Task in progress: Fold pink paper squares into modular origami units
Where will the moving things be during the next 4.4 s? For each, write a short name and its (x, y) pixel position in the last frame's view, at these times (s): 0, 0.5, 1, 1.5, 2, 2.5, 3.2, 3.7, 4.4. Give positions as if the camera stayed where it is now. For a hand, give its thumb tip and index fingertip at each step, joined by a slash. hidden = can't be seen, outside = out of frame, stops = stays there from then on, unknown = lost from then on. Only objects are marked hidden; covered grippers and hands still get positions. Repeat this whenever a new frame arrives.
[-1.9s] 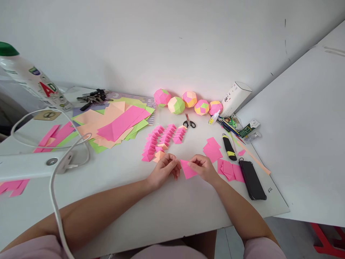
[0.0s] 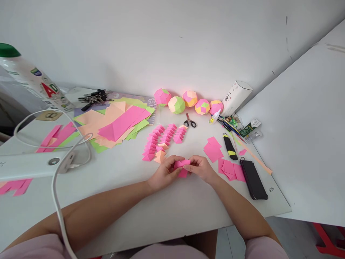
left hand: (182, 167)/(185, 160) (183, 167)/(186, 159) (184, 168)/(190, 167) (184, 167)/(189, 166) (184, 167)/(189, 165) (184, 167)/(190, 168) (184, 168)/(189, 169) (184, 167)/(186, 170) (183, 164)/(182, 169)
right hand: (185, 166)/(188, 167) (186, 165)/(188, 166) (187, 164)/(187, 161) (187, 165)/(187, 164) (187, 165)/(186, 164) (187, 166)/(186, 164) (188, 165)/(189, 165) (192, 158)/(192, 163) (187, 164)/(185, 163)

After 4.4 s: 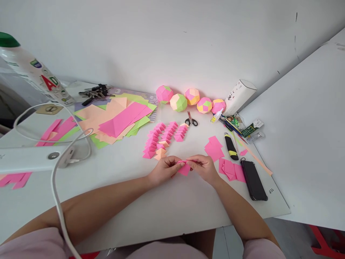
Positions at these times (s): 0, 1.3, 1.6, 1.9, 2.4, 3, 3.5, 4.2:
left hand: (184, 163)/(183, 168) (184, 164)/(181, 168) (181, 161)/(177, 165) (184, 165)/(181, 169) (181, 161)/(177, 165) (182, 161)/(181, 163) (182, 158)/(179, 161) (184, 164)/(185, 159)
right hand: (188, 163)/(186, 162) (185, 165)/(184, 166) (187, 163)/(186, 165) (185, 166)/(185, 167) (195, 156)/(195, 158) (188, 163)/(187, 167) (189, 159)/(190, 162) (188, 159)/(189, 165)

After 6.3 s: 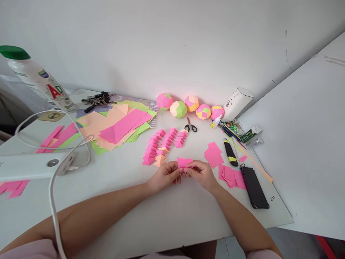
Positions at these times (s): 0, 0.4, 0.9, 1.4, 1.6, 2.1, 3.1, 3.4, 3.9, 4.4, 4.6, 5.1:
right hand: (186, 170)/(184, 171) (186, 169)/(184, 172) (186, 170)/(185, 173) (186, 168)/(185, 171) (186, 169)/(186, 171) (186, 169)/(188, 169) (186, 168)/(186, 166) (186, 167)/(187, 173) (185, 169)/(185, 172) (188, 173)/(187, 174) (191, 168)/(192, 171) (187, 168)/(188, 172)

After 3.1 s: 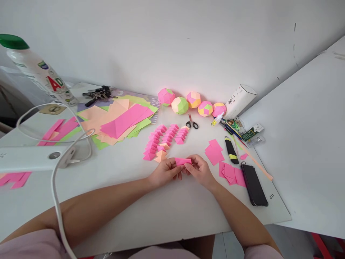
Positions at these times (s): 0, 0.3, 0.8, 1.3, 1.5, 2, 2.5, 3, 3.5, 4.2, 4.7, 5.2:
left hand: (186, 165)/(185, 171) (186, 166)/(183, 173) (185, 167)/(183, 171) (185, 168)/(182, 173) (185, 166)/(182, 171) (185, 165)/(180, 170) (183, 162)/(175, 162) (183, 161)/(183, 157) (186, 168)/(187, 169) (183, 165)/(187, 159) (184, 167)/(189, 163) (184, 166)/(190, 166)
right hand: (187, 164)/(187, 162) (186, 164)/(188, 169) (186, 166)/(186, 169) (188, 169)/(188, 170) (192, 165)/(193, 167) (188, 164)/(189, 168) (188, 163)/(190, 168) (191, 165)/(188, 158) (190, 164)/(189, 166) (187, 166)/(188, 169) (187, 165)/(188, 167) (188, 165)/(188, 163)

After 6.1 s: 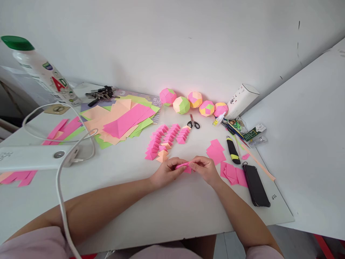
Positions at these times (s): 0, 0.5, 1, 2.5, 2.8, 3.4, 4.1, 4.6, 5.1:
pink origami paper square: (185, 167) (185, 168) (186, 167) (187, 171) (188, 171) (185, 175) (185, 170) (187, 167) (184, 164)
left hand: (187, 166)/(190, 166) (186, 166)/(188, 167) (187, 165)/(188, 164) (185, 165)/(183, 168) (182, 162)/(179, 165) (186, 168)/(183, 171) (183, 163)/(180, 166) (184, 160)/(179, 159) (182, 158)/(175, 158)
right hand: (190, 164)/(190, 166) (190, 164)/(189, 166) (189, 164)/(185, 162) (189, 166)/(186, 167) (190, 165)/(188, 166) (188, 168)/(188, 173) (190, 165)/(192, 168) (192, 163)/(193, 164) (189, 165)/(189, 164)

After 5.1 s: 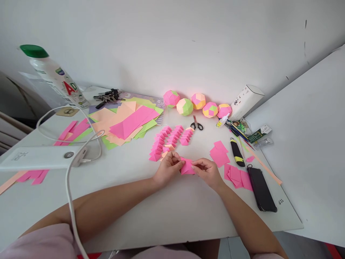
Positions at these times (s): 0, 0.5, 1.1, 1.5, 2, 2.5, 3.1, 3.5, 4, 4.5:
left hand: (185, 160)/(178, 160) (189, 168)/(191, 160) (189, 167)/(190, 161) (189, 167)/(193, 166) (189, 168)/(190, 171) (189, 168)/(190, 172) stops
right hand: (192, 167)/(192, 166) (190, 169)/(190, 156) (191, 167)/(193, 170) (193, 167)/(195, 163) (193, 167)/(193, 167) (193, 167)/(193, 166) (194, 168)/(195, 168) (195, 166)/(196, 168) (194, 166)/(194, 164) (192, 168)/(190, 167)

